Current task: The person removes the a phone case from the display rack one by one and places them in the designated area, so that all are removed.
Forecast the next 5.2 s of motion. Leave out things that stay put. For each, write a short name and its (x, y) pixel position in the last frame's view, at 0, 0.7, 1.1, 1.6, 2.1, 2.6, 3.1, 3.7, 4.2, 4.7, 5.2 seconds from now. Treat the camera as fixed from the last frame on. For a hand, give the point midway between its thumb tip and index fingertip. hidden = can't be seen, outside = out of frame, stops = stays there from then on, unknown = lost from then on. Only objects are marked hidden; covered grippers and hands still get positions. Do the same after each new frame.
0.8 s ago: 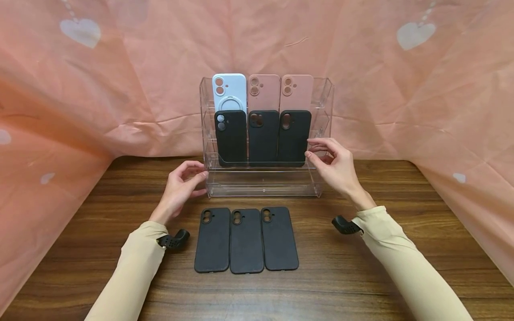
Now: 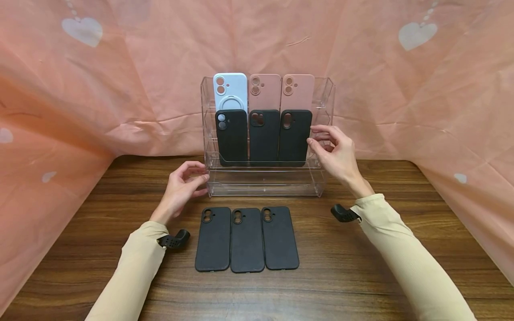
black phone case: (295, 137) (295, 137) (295, 138) (295, 138) (296, 140) (296, 141) (299, 138) (305, 132) (313, 143) (320, 166) (327, 199)
right hand: (314, 136) (314, 120) (313, 116) (311, 117) (313, 119) (315, 121) (318, 118) (330, 114) (342, 124) (347, 144) (348, 173)

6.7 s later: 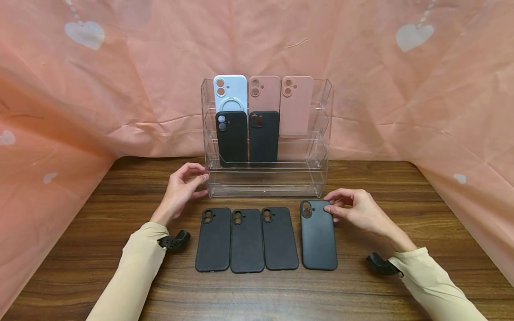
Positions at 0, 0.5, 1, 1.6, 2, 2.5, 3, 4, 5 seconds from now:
right hand: (329, 206) (326, 208) (323, 210) (319, 210) (319, 211) (323, 208) (329, 189) (321, 155) (305, 130)

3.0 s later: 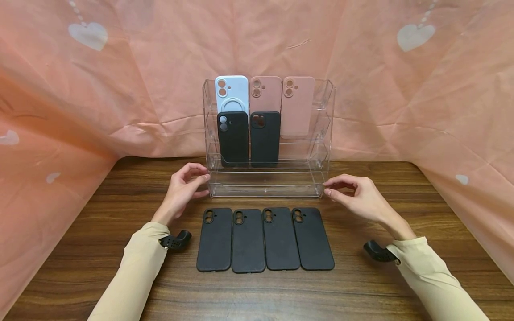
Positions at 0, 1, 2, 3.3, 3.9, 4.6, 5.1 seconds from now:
right hand: (330, 189) (322, 155) (306, 131) (284, 119) stops

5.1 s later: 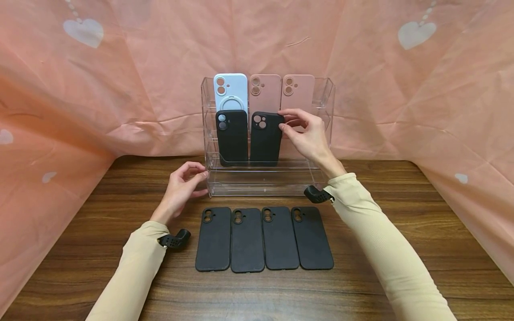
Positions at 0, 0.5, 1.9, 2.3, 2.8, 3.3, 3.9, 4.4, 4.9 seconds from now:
black phone case with square camera cutout: (267, 139) (271, 135) (293, 144) (299, 152) (306, 163) (313, 171) (322, 183) (331, 190) (339, 204)
right hand: (284, 119) (291, 115) (318, 125) (324, 133) (330, 143) (337, 153) (346, 163) (353, 169) (360, 180)

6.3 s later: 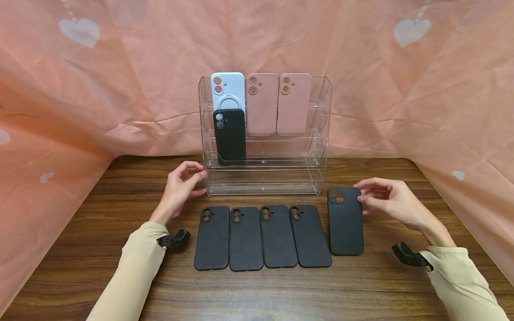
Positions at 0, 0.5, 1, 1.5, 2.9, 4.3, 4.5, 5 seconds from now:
black phone case with square camera cutout: (345, 221) (344, 225) (341, 230) (340, 231) (338, 237) stops
right hand: (363, 194) (359, 198) (353, 203) (351, 204) (352, 200) (313, 143) (309, 139) (296, 132)

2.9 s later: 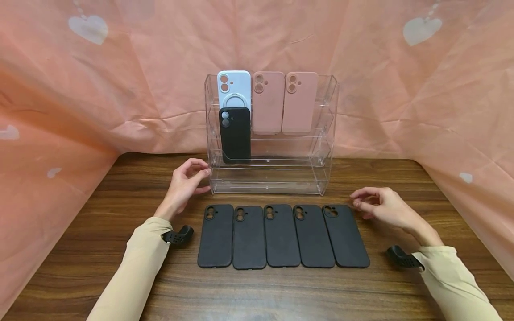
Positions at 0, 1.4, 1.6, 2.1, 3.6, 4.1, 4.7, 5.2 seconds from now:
right hand: (357, 200) (319, 142) (315, 139) (302, 131) (263, 118) (255, 116) (251, 113) (250, 113)

